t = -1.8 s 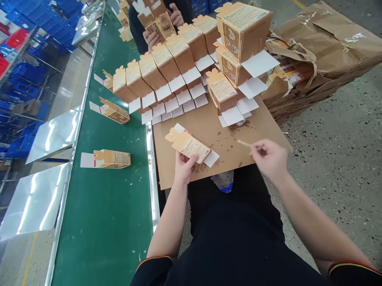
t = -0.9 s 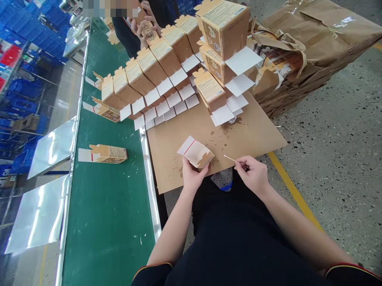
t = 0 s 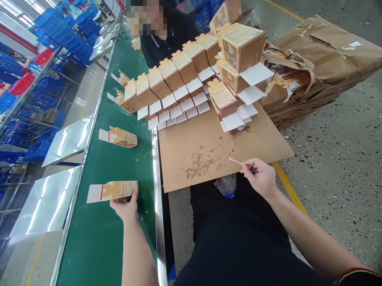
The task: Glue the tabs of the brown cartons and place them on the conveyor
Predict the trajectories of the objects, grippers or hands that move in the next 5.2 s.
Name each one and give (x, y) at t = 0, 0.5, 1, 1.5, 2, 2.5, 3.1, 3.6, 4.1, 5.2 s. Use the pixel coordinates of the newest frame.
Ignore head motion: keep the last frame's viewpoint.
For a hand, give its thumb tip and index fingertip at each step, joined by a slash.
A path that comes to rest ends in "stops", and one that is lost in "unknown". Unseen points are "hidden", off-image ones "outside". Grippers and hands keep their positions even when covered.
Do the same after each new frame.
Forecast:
cotton swab: (237, 162) (264, 155) (252, 127) (247, 129) (223, 169) (243, 162) (259, 152) (246, 148) hidden (257, 132)
brown carton: (118, 190) (131, 102) stops
brown carton: (223, 98) (223, 98) (205, 125) (196, 150) (201, 144) (212, 152) (129, 179) (114, 188) (133, 130) (133, 130)
brown carton: (242, 46) (242, 46) (242, 46) (242, 46) (242, 46) (242, 46) (242, 46) (242, 46) (242, 46) (192, 131)
left hand: (137, 189)/(113, 198) (222, 128)/(207, 108) (206, 144)/(203, 134) (202, 162)/(198, 154) (208, 157)/(196, 148) (217, 166)/(199, 155) (154, 173)/(129, 179) (143, 183)/(125, 188) (143, 186)/(121, 192) (179, 153)/(176, 136)
right hand: (241, 163)/(242, 169) (268, 156)/(269, 162) (255, 131)/(257, 133) (249, 131)/(250, 135) (227, 171)/(226, 177) (248, 164)/(247, 169) (262, 154)/(261, 159) (249, 149)/(251, 152) unknown

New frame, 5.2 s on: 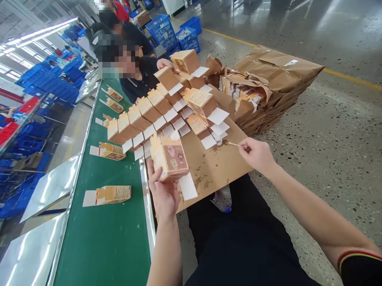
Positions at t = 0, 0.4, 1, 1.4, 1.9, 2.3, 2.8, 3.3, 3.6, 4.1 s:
cotton swab: (234, 145) (222, 142) (209, 187) (217, 176) (226, 183) (231, 180) (240, 164) (257, 167) (255, 163) (234, 150)
brown carton: (170, 159) (174, 183) (179, 172) (184, 176) (189, 178) (150, 200) (108, 224) (116, 174) stops
left hand: (163, 181)/(159, 164) (182, 194)/(180, 181) (192, 180)/(182, 173) (199, 184)/(183, 175) (201, 186)/(188, 179) unknown
right hand: (239, 147)/(241, 151) (223, 141)/(226, 143) (214, 188)/(214, 194) (222, 179)/(222, 184) (231, 184)/(232, 189) (235, 181)/(237, 186) (244, 165)/(246, 169) (262, 169)/(262, 173) (259, 164)/(260, 169) (237, 152)/(240, 156)

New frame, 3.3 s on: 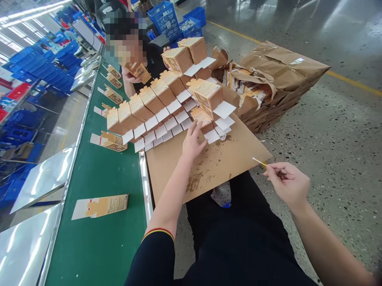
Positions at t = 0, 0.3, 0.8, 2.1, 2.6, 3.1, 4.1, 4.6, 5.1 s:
cotton swab: (260, 163) (259, 159) (238, 146) (229, 158) (216, 183) (231, 178) (232, 169) (261, 163) (273, 167)
brown carton: (202, 119) (197, 120) (200, 123) (188, 162) (190, 161) (199, 169) (112, 215) (117, 171) (117, 171)
left hand: (203, 140)/(201, 124) (198, 141)/(203, 130) (205, 137)/(205, 122) (192, 165)/(190, 161) (199, 167)/(188, 162) (211, 177)/(190, 169) (131, 203)/(108, 213) (169, 165)/(155, 158) (216, 110)/(215, 95)
right hand: (266, 165)/(265, 169) (263, 160)/(263, 166) (241, 147)/(243, 152) (234, 158)/(234, 161) (222, 185)/(223, 192) (236, 180)/(236, 185) (238, 170)/(239, 175) (269, 166)/(268, 170) (281, 171)/(278, 176)

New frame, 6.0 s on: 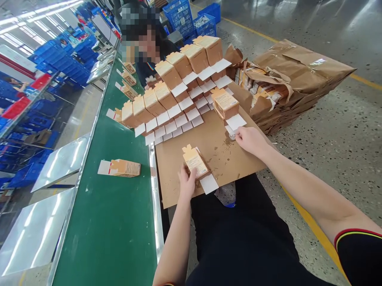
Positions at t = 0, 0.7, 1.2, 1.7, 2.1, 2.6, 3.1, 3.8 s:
cotton swab: (235, 135) (215, 186) (233, 182) (244, 180) (255, 167) (277, 169) (277, 162) (236, 135)
brown carton: (196, 163) (194, 162) (161, 178) (130, 194) (118, 201) (131, 139) stops
brown carton: (226, 103) (226, 103) (226, 103) (226, 103) (226, 103) (228, 104) (232, 121) (191, 164)
right hand: (238, 136)/(237, 139) (221, 187)/(221, 194) (238, 185)/(238, 190) (250, 182)/(249, 189) (261, 170)/(260, 174) (284, 173)/(282, 177) (285, 166)/(281, 170) (238, 136)/(237, 139)

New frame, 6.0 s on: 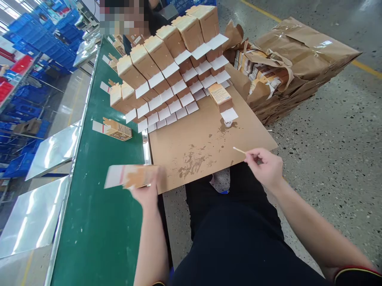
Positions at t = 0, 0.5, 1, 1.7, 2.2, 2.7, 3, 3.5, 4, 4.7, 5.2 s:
cotton swab: (241, 151) (232, 123) (242, 121) (290, 151) (277, 155) (216, 169) (209, 173) (215, 171) (235, 170) (238, 171) (238, 173)
brown carton: (220, 97) (220, 97) (220, 97) (240, 91) (195, 139) (181, 152) (184, 151) (184, 152) (190, 164) (188, 166) (187, 166)
right hand: (245, 154)/(244, 157) (236, 125)/(235, 128) (248, 125)/(247, 126) (293, 152)/(292, 159) (281, 156)/(280, 162) (221, 171)/(221, 176) (214, 175)/(215, 181) (218, 173)/(219, 178) (240, 172)/(239, 177) (242, 174)/(241, 179) (242, 175)/(241, 181)

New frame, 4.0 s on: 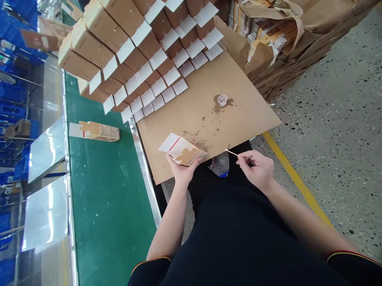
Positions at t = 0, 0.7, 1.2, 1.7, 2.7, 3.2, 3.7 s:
cotton swab: (233, 153) (235, 155) (236, 157) (248, 139) (228, 97) (228, 104) (228, 104)
brown carton: (186, 152) (184, 154) (184, 154) (157, 163) (113, 179) stops
stack of brown cartons: (140, 54) (140, 54) (140, 54) (140, 54) (140, 54) (140, 54) (142, 45)
right hand: (238, 155)/(238, 161) (240, 157)/(239, 162) (241, 158)/(240, 164) (255, 141)/(252, 146) (229, 97)/(231, 100) (242, 32)/(241, 38) outside/(207, 22)

